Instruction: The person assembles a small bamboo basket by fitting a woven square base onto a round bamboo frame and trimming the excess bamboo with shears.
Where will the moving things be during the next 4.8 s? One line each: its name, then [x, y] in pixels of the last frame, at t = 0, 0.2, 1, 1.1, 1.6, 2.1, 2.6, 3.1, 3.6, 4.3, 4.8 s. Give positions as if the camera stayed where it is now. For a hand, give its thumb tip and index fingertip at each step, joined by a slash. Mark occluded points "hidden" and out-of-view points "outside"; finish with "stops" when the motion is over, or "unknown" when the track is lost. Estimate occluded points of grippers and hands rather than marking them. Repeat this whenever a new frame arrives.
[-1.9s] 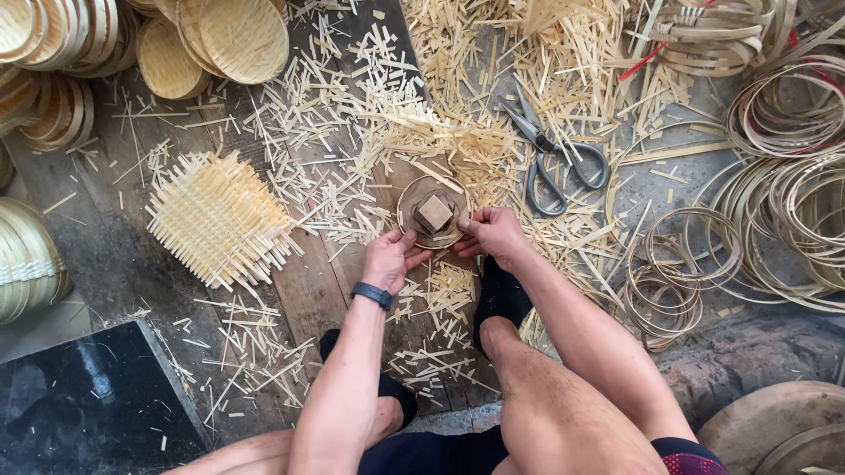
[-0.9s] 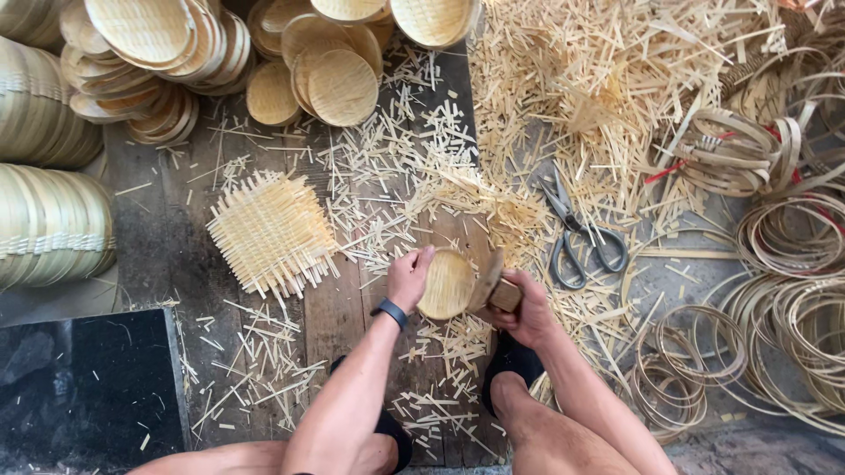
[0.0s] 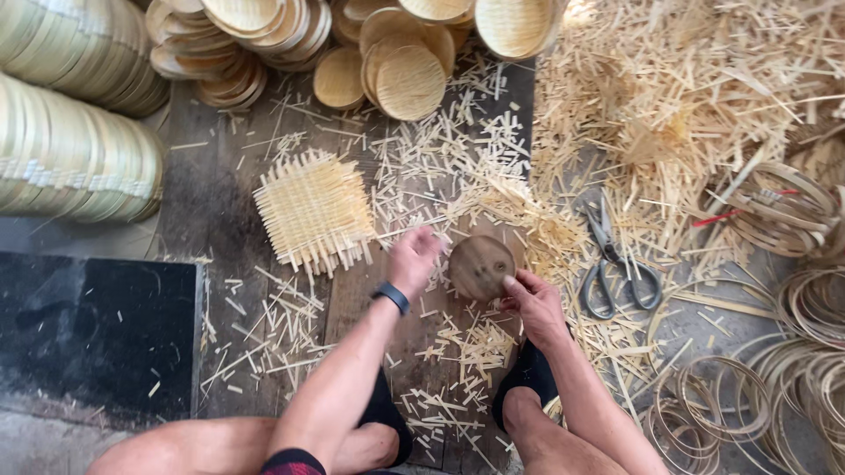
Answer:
woven bamboo base: [314, 211] [314, 211] [451, 232] [484, 255] [497, 260] [513, 259] [520, 255] stops
thin bamboo ring: hidden hidden hidden hidden hidden hidden [767, 405] [686, 301] [550, 412] [494, 272] [512, 297]
left hand: [442, 243]/[430, 229] [315, 217]/[293, 209] [403, 241]/[394, 223] [445, 257]/[439, 250] [458, 267]/[451, 257] [460, 258]/[450, 247] [431, 233]/[419, 223] [653, 303]/[665, 292] [513, 255]/[525, 337] [417, 204]/[449, 229] [488, 234]/[473, 261]
right hand: [507, 281]/[502, 274] [511, 280]/[505, 282] [560, 255]/[530, 256] [534, 263]/[528, 261] [523, 277]/[531, 266] [709, 331]/[714, 331] [731, 401]/[741, 401] [660, 351]/[678, 345] [543, 364]/[542, 343] [560, 255]/[544, 255] [552, 260]/[558, 302]

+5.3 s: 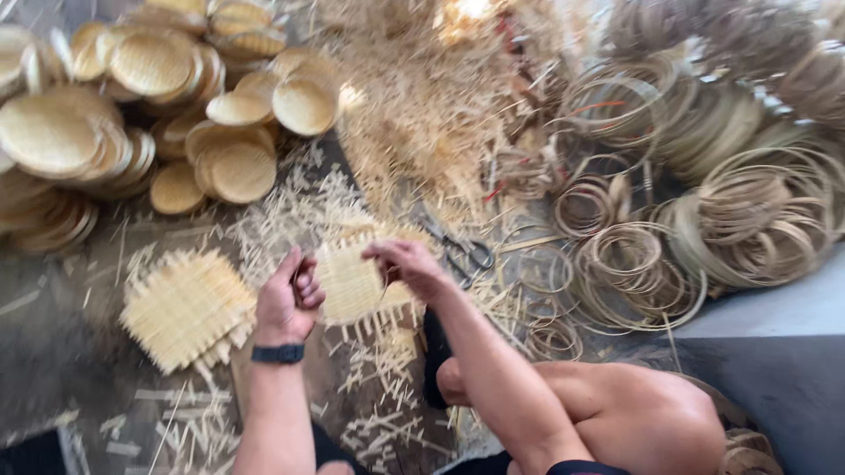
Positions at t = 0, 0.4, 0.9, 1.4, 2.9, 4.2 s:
woven bamboo base: [359, 282] [359, 282] [359, 282] [359, 282] [347, 270] [345, 262]
left hand: [292, 249]/[307, 263] [313, 282]/[309, 279] [326, 294]/[319, 296] [325, 290]/[317, 292] [330, 262]/[327, 262] [342, 262]/[334, 246]
right hand: [372, 248]/[366, 258] [375, 260]/[375, 262] [378, 274]/[378, 266] [381, 276]/[382, 271] [370, 281]/[372, 304] [424, 196]/[441, 205]

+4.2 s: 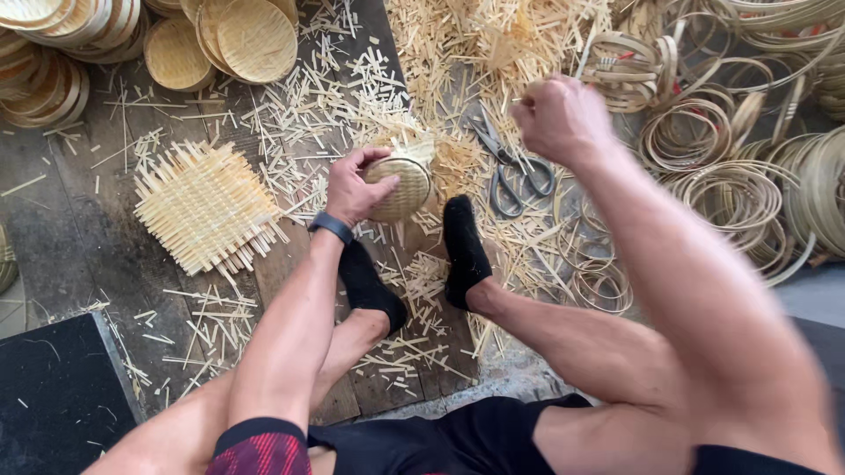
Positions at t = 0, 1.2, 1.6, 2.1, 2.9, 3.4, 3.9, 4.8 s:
woven bamboo base: [399, 185] [400, 180] [406, 188] [411, 190] [413, 200] [411, 205] [414, 205] [405, 211]
metal shears: [507, 162] [497, 239] [471, 215] [481, 199] [468, 197] [471, 198] [470, 197] [461, 199]
left hand: [394, 180]/[386, 157] [417, 217]/[393, 193] [423, 222]/[402, 196] [419, 224]/[408, 197] [424, 223]/[408, 192] [405, 226]/[422, 191] [424, 229]/[411, 192] [408, 233]/[406, 191]
right hand: [516, 111]/[535, 127] [487, 255]/[509, 241] [496, 223]/[504, 220] [508, 202]/[517, 201] [495, 200]/[505, 190] [500, 204]/[509, 191] [502, 199]/[510, 193] [494, 195]/[501, 190]

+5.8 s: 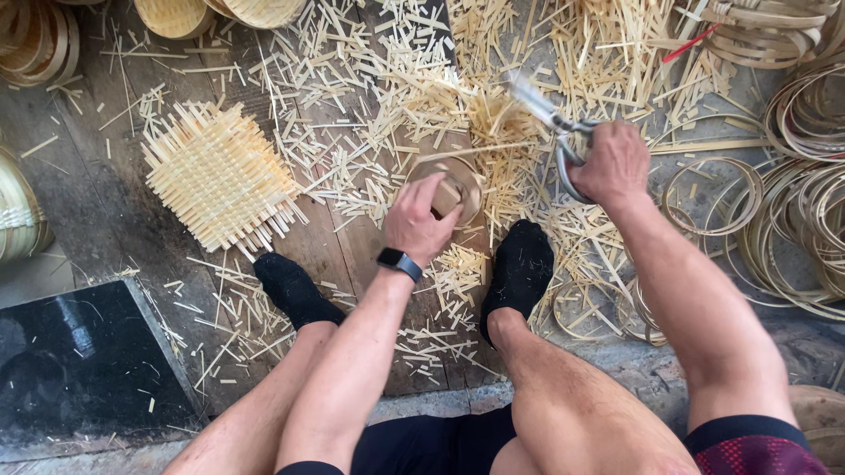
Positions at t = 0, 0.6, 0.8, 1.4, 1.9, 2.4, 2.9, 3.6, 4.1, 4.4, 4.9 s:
round wooden mold with block handle: [444, 193] [460, 208] [458, 206] [459, 209] [453, 206] [456, 207] [464, 210] [447, 198] [431, 195] [426, 190] [419, 191]
woven bamboo base: [444, 193] [460, 208] [458, 207] [459, 215] [453, 212] [452, 210] [412, 216] hidden hidden hidden hidden
metal shears: [560, 127] [581, 120] stops
woven bamboo base: [222, 177] [222, 177] [222, 177] [222, 177] [222, 177] [222, 177] [222, 177] [222, 177] [222, 177] [225, 169] [287, 135]
left hand: [461, 207]/[442, 173] [438, 191]/[431, 177] [435, 190]/[429, 179] [432, 218]/[426, 209] [426, 220]/[422, 212] [426, 216]/[418, 195] [392, 174]/[398, 192] [427, 187]/[436, 194] [289, 212]/[255, 173] [255, 199]/[250, 190] [306, 179]/[311, 179]
right hand: [575, 161]/[599, 144] [484, 181]/[488, 180] [482, 181]/[487, 180] [491, 211]/[490, 211] [485, 206]/[489, 210] [483, 198]/[500, 194] [476, 208]/[476, 200] [482, 183]/[454, 195] [446, 195]/[442, 197] [441, 190]/[436, 191] [478, 165]/[472, 170]

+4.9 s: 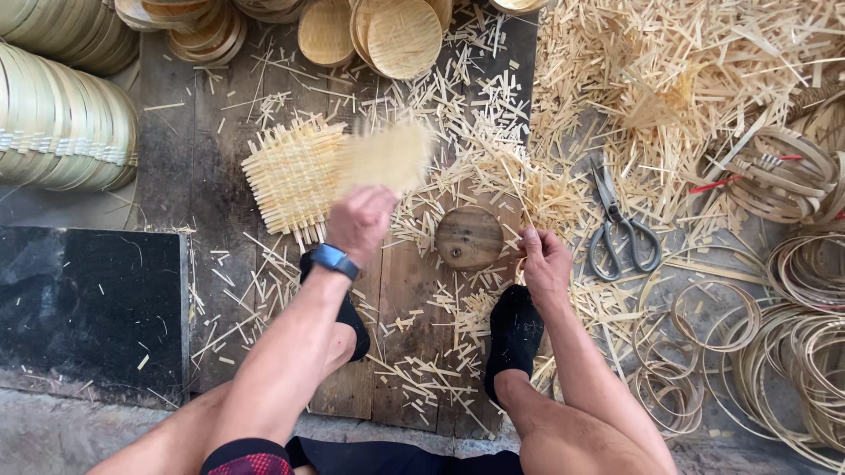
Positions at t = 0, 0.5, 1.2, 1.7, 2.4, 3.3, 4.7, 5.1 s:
woven bamboo base: [385, 158] [409, 180] stops
woven bamboo base: [296, 175] [357, 138] [472, 237] [480, 232] [485, 228] [485, 228] [482, 231] [497, 237]
thin bamboo ring: hidden hidden hidden hidden [716, 327] [523, 210] [514, 198] [594, 255]
left hand: [390, 196]/[394, 198] [346, 149]/[339, 137] [439, 235]/[426, 222] [442, 234]/[428, 217] [436, 208]/[406, 177] [643, 356]/[649, 316] [481, 261]/[486, 251] [480, 230]/[477, 221]
right hand: [529, 232]/[521, 235] [525, 243]/[514, 249] [503, 251]/[506, 244] [528, 243]/[535, 239] [693, 336]/[695, 333] [714, 344]/[704, 338] [549, 212]/[554, 220] [631, 221]/[630, 223]

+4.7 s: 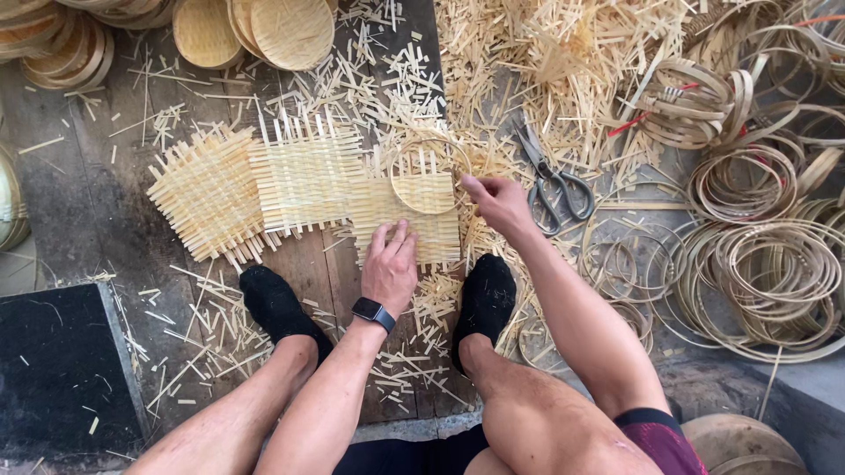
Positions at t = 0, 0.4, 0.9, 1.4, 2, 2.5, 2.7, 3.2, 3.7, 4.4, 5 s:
thin bamboo ring: [430, 174] [512, 217] [492, 230] [497, 317] [441, 217] [436, 246] [429, 229] [421, 209] stops
left hand: [411, 247]/[413, 235] [395, 218]/[391, 209] [445, 234]/[470, 227] [439, 203]/[458, 279] [349, 194]/[401, 197] [405, 206]/[397, 232] [399, 201]/[380, 223] [378, 206]/[374, 199] [380, 207]/[374, 199] [381, 206]/[359, 197] [380, 202]/[374, 204]
right hand: [466, 181]/[473, 188] [537, 176]/[537, 178] [510, 334]/[517, 290] [478, 302]/[468, 289] [486, 198]/[477, 191] [457, 204]/[477, 239] [449, 203]/[478, 233] [453, 202]/[459, 197] [446, 198]/[453, 193] [448, 198]/[461, 189] [450, 197]/[452, 191]

